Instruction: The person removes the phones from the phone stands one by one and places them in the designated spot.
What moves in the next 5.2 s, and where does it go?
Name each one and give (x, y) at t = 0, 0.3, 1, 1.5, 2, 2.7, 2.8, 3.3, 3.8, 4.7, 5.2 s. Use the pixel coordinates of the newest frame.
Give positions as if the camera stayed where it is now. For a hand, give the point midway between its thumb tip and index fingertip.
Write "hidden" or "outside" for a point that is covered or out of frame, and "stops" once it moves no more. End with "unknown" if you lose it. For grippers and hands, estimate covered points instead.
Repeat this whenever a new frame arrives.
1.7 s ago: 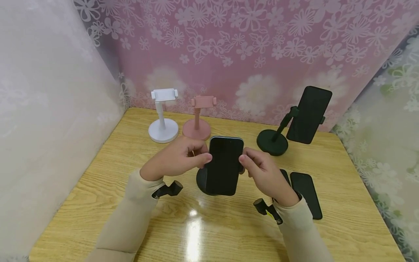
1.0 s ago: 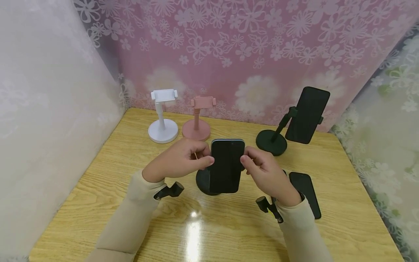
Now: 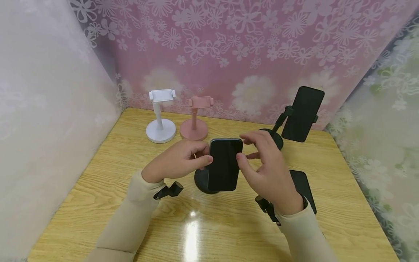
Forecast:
blue-backed smartphone: (225, 164) (224, 165) (222, 178) (222, 177) (224, 175) (226, 178) (225, 178) (224, 175) (224, 174) (250, 168) (264, 165)
black phone stand: (202, 177) (202, 178) (204, 179) (204, 179) (205, 181) (207, 180) (206, 180) (204, 180) (203, 179) (215, 164) (214, 164)
left hand: (212, 161) (212, 161) (214, 161) (215, 158) (216, 163) (226, 164) (225, 164) (218, 165) (220, 164) (217, 159) (220, 152)
right hand: (244, 145) (236, 142) (217, 152) (218, 150) (220, 151) (226, 151) (225, 151) (225, 151) (226, 151) (263, 135) (282, 136)

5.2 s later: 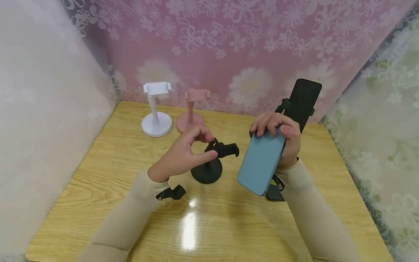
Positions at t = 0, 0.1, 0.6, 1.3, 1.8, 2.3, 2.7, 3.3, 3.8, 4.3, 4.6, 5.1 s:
blue-backed smartphone: (261, 161) (262, 161) (265, 165) (267, 166) (305, 161) (325, 178) (322, 188) (318, 190) (325, 192) (341, 199) stops
black phone stand: (211, 161) (214, 159) (214, 159) (214, 159) (221, 172) (220, 166) (220, 167) (217, 168) (214, 167) (212, 165) (211, 164) (218, 163)
left hand: (217, 147) (219, 145) (263, 173) (262, 176) (238, 158) (234, 156) (234, 158) (232, 158) (231, 158) (221, 147) (212, 150) (222, 154)
right hand: (280, 131) (283, 133) (297, 148) (287, 149) (318, 150) (325, 160) (319, 167) (312, 168) (287, 147) (261, 167) (266, 171) (289, 172)

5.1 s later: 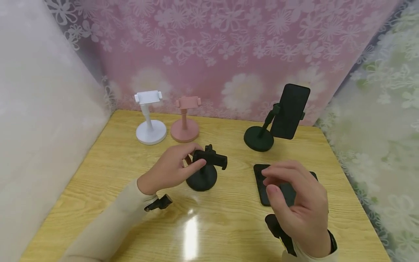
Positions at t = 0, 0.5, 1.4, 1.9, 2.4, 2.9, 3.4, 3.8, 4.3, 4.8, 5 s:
black phone stand: (206, 168) (222, 137) (224, 129) (211, 124) stops
dark green phone stand: (265, 127) (265, 127) (265, 127) (265, 127) (265, 127) (265, 127) (264, 128) (263, 136) (265, 144) (261, 148) (249, 156)
large black smartphone: (291, 111) (291, 111) (291, 111) (291, 111) (291, 111) (291, 111) (290, 111) (288, 116) (284, 114) (290, 112) (276, 120)
left hand: (210, 159) (224, 122) (218, 110) (202, 119) (189, 131) (191, 136) (191, 141) (192, 142) (192, 142) (194, 146) (197, 149)
right hand: (270, 175) (285, 178) (283, 170) (281, 154) (303, 127) (303, 124) (295, 124) (286, 126) (286, 124) (290, 126) (278, 138)

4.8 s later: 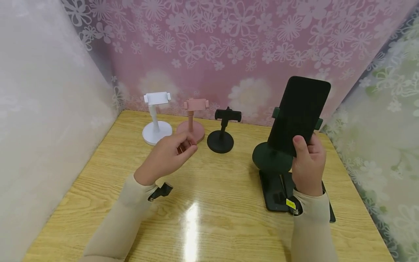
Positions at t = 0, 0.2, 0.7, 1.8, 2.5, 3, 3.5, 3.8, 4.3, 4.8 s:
dark green phone stand: (268, 152) (256, 160) (201, 180) (185, 184) (183, 180) (186, 177) (191, 180) stops
large black smartphone: (299, 116) (286, 124) (216, 157) (208, 168) (206, 164) (209, 161) (215, 163) (213, 163) stops
left hand: (201, 148) (204, 151) (208, 169) (207, 173) (193, 167) (197, 163) (201, 166) (201, 166) (198, 163) (197, 163)
right hand: (298, 131) (287, 142) (230, 175) (226, 191) (224, 160) (227, 161) (232, 160) (229, 161) (227, 162) (229, 164)

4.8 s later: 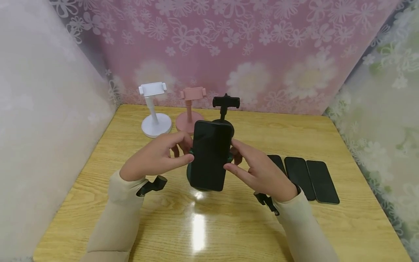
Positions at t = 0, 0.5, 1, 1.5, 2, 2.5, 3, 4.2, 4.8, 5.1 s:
dark green phone stand: (191, 171) (190, 171) (190, 172) (194, 175) (197, 177) (196, 177) (196, 177) (199, 175) (203, 179) (203, 177)
large black smartphone: (211, 156) (211, 156) (212, 156) (215, 156) (214, 174) (216, 173) (216, 176) (217, 179) (225, 179) (224, 178)
left hand: (197, 155) (197, 155) (198, 156) (203, 157) (214, 154) (208, 159) (209, 162) (213, 158) (219, 163) (218, 161)
right hand: (229, 155) (229, 154) (231, 150) (222, 134) (205, 133) (208, 136) (207, 132) (207, 127) (216, 135) (216, 133)

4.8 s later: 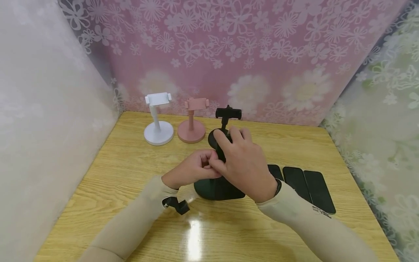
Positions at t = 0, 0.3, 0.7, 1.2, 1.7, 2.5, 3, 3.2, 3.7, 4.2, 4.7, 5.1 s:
dark green phone stand: (206, 186) (206, 184) (205, 185) (206, 186) (207, 186) (208, 185) (212, 185) (218, 181) (221, 180) (220, 181) (218, 180) (217, 180)
large black smartphone: (228, 186) (227, 185) (229, 186) (230, 185) (230, 184) (231, 183) (238, 169) (255, 164) (289, 160) (260, 181) (250, 187) (250, 189)
left hand: (222, 171) (221, 169) (224, 171) (225, 170) (225, 170) (225, 164) (230, 166) (231, 168) (233, 168) (234, 168) (230, 168) (230, 169)
right hand: (220, 144) (220, 143) (223, 145) (223, 144) (223, 145) (221, 146) (236, 141) (257, 134) (292, 134) (254, 156) (243, 160) (242, 165)

